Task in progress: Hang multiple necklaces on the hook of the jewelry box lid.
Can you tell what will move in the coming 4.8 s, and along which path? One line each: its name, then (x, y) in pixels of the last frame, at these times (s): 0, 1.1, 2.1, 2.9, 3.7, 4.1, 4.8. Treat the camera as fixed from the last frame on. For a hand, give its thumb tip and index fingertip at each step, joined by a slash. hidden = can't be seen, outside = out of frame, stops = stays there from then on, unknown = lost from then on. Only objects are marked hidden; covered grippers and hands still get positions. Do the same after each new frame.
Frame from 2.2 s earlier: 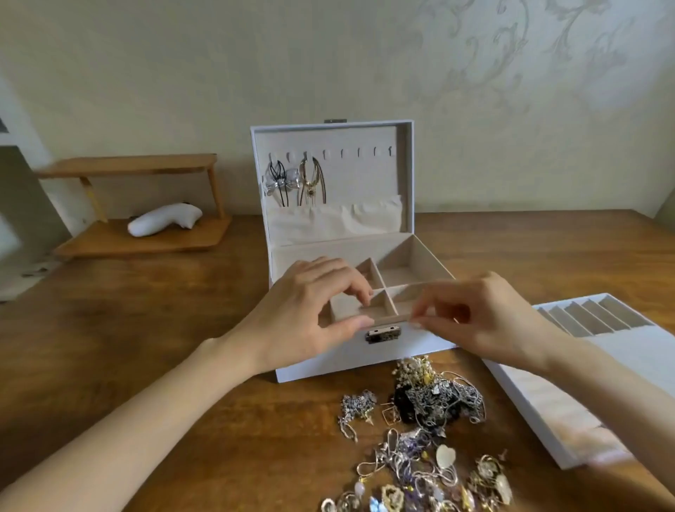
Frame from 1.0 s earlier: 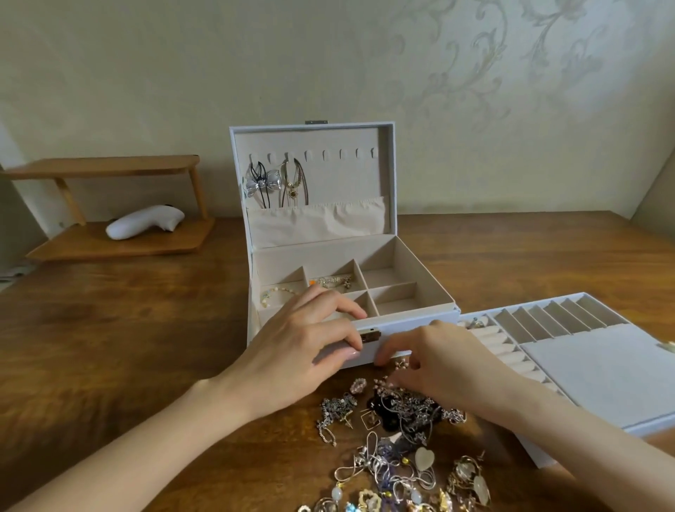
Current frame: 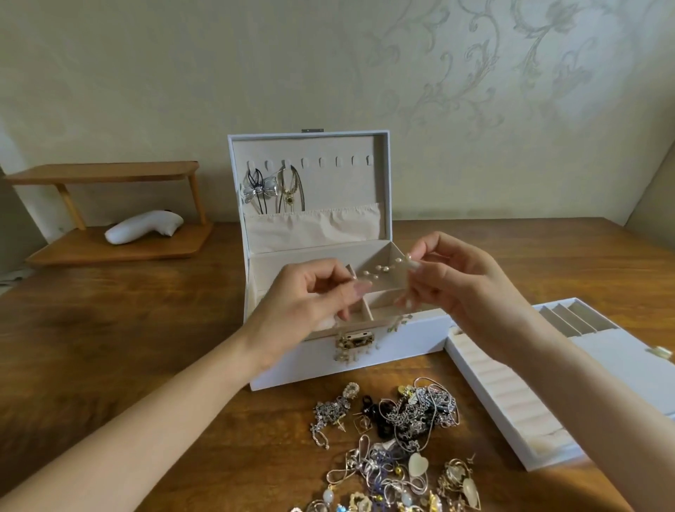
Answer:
gold and pearl beaded necklace: (371, 317) (341, 240) (309, 221) (304, 217) (319, 217) (318, 213) (311, 212)
left hand: (373, 286)/(360, 302) (335, 225)/(332, 223) (286, 203)/(283, 210) (324, 199)/(336, 212) (322, 191)/(318, 186) (298, 168)/(290, 176) (301, 177)/(294, 171)
right hand: (402, 272)/(410, 269) (342, 188)/(344, 192) (345, 199)/(336, 187) (306, 182)/(307, 175) (315, 180)/(313, 170) (318, 180)/(320, 176) (316, 183)/(316, 179)

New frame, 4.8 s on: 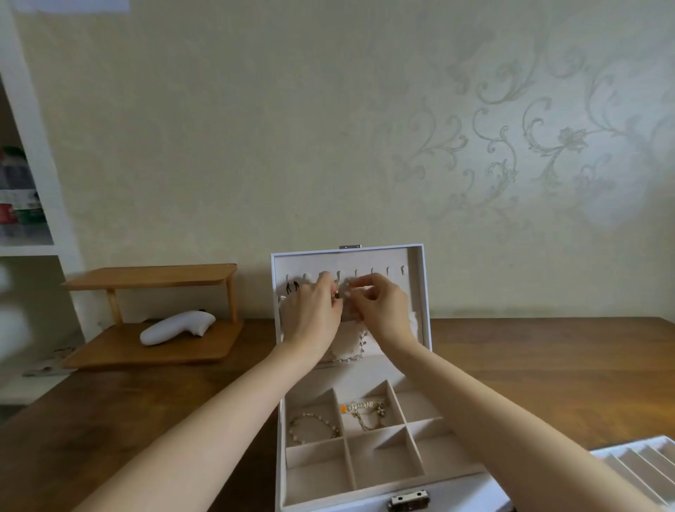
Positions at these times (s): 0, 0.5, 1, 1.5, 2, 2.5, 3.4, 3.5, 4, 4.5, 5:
gold and pearl beaded necklace: (351, 333) (352, 320) (354, 317) (358, 310) (350, 303) (344, 305) stops
silver beaded chain necklace: outside outside outside outside outside outside outside outside outside outside (396, 500)
left hand: (338, 289)/(331, 282) (345, 351)/(354, 348) (348, 346)/(353, 346) (332, 344)/(336, 314) (344, 352)/(345, 334) (340, 354)/(344, 336) (315, 366)/(316, 365) (333, 394)/(334, 395) (388, 477)/(377, 471) outside/(376, 511) outside/(403, 476)
right hand: (353, 294)/(352, 291) (354, 355)/(359, 339) (354, 364)/(355, 356) (382, 300)/(384, 300) (364, 306)/(361, 298) (395, 344)/(361, 334) (442, 405)/(419, 404) (446, 427)/(426, 427) outside outside outside/(407, 505)

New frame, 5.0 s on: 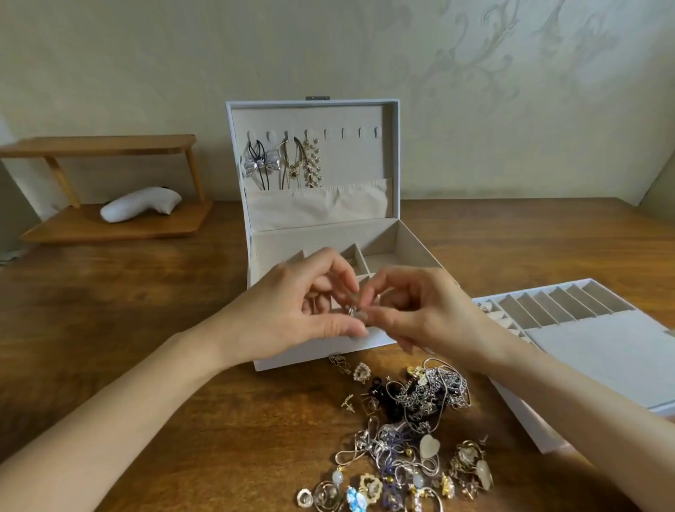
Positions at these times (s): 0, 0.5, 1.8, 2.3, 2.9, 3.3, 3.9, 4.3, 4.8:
silver beaded chain necklace: (353, 311) (357, 303) (361, 299) (366, 276) (387, 308) (351, 216) (338, 220) (332, 206) (340, 195)
left hand: (370, 333)/(359, 292) (357, 300)/(356, 298) (353, 306)/(355, 299) (350, 291)/(343, 282) (357, 285)/(351, 298) (271, 215)/(269, 230) (340, 161)/(353, 164) (332, 159)/(336, 168) (327, 120)/(332, 123)
right hand: (357, 320)/(363, 314) (365, 302)/(373, 298) (379, 304)/(373, 281) (399, 285)/(387, 265) (393, 273)/(380, 260) (420, 247)/(410, 226) (372, 242)/(367, 217) (344, 170)/(345, 171) (352, 177)/(353, 178)

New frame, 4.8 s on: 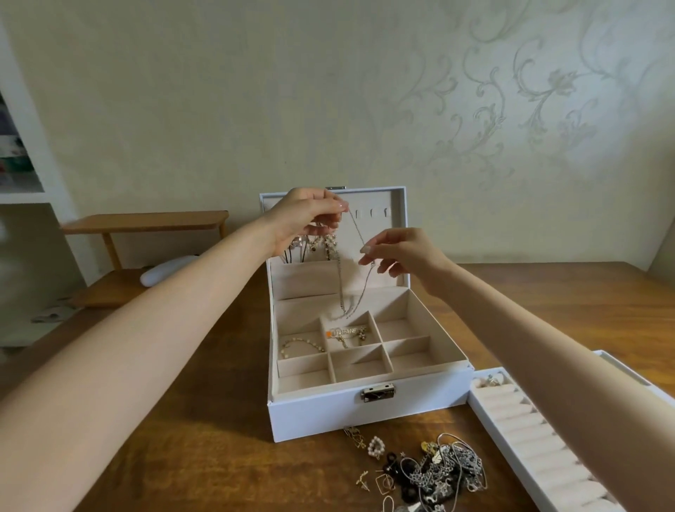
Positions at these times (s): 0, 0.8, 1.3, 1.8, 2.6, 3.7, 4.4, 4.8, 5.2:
silver beaded chain necklace: (354, 269) (354, 278) (352, 263) (348, 254) (346, 247) (351, 233) (348, 255) (349, 246) (357, 253)
left hand: (343, 208)/(348, 211) (349, 235)/(347, 236) (354, 250)/(350, 256) (351, 228)/(356, 216) (348, 215)/(357, 200) (320, 235)/(327, 224) (354, 249)/(349, 240) (340, 238)/(337, 241) (351, 241)/(346, 234)
right hand: (365, 253)/(366, 254) (353, 215)/(353, 223) (346, 213)/(343, 217) (367, 225)/(364, 230) (344, 273)/(345, 272) (372, 233)/(371, 232) (352, 240)/(351, 238) (365, 242)/(358, 240) (353, 234)/(348, 230)

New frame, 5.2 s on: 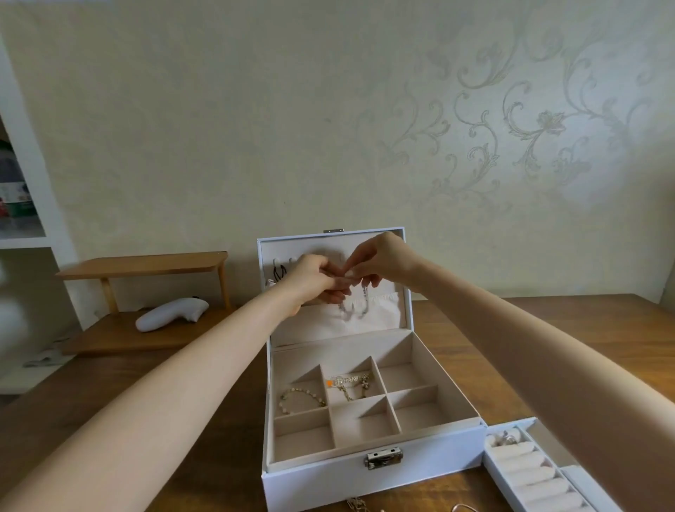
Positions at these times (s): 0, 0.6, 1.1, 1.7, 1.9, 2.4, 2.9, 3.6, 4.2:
silver beaded chain necklace: (356, 299) (347, 268) (347, 272) (347, 280) stops
left hand: (350, 284)/(345, 277) (320, 245)/(323, 250) (324, 253)/(325, 260) (334, 271)/(335, 275) (339, 287)/(331, 280) (335, 314)/(336, 308) (331, 300)/(330, 291) (380, 473)/(370, 461) outside
right hand: (352, 277)/(347, 273) (355, 255)/(350, 253) (357, 262)/(352, 263) (357, 278)/(352, 279) (355, 290)/(357, 285) (365, 312)/(355, 313) (374, 303)/(361, 296) (427, 414)/(419, 410) outside

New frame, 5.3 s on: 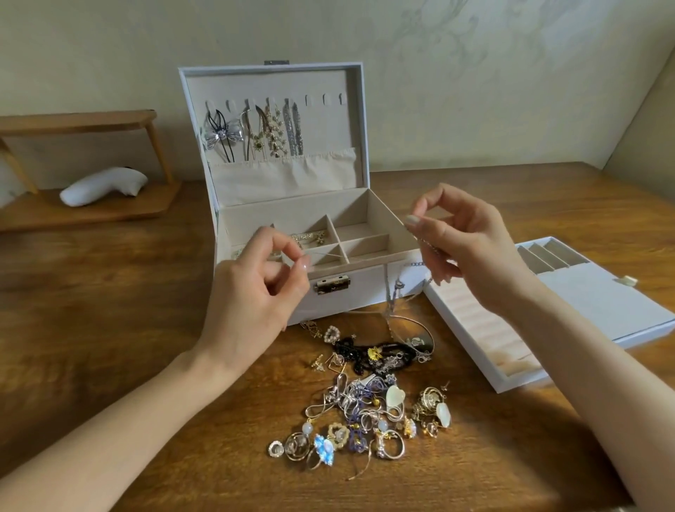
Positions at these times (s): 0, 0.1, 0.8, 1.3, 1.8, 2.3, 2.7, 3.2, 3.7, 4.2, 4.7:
tangled silver chain necklace with pendant: (395, 287) (392, 283) (378, 297) (375, 286) (347, 266) (351, 278) (355, 276) (360, 275) (355, 271) (359, 275) (357, 280)
left hand: (315, 259)/(302, 261) (308, 256)/(297, 256) (371, 289)/(368, 262) (339, 246)/(333, 244) (325, 193)/(324, 195) (355, 228)/(346, 213) (336, 235)/(332, 225) (351, 231)/(340, 225) (356, 245)/(352, 229) (351, 250)/(349, 224) (351, 232)/(361, 216)
right hand: (407, 220)/(421, 222) (416, 210)/(427, 213) (398, 215)/(399, 224) (415, 208)/(416, 215) (389, 258)/(378, 244) (343, 278)/(348, 277) (395, 225)/(381, 232) (400, 212)/(398, 228) (376, 236)/(381, 233) (378, 249)/(376, 253) (373, 245)/(371, 230)

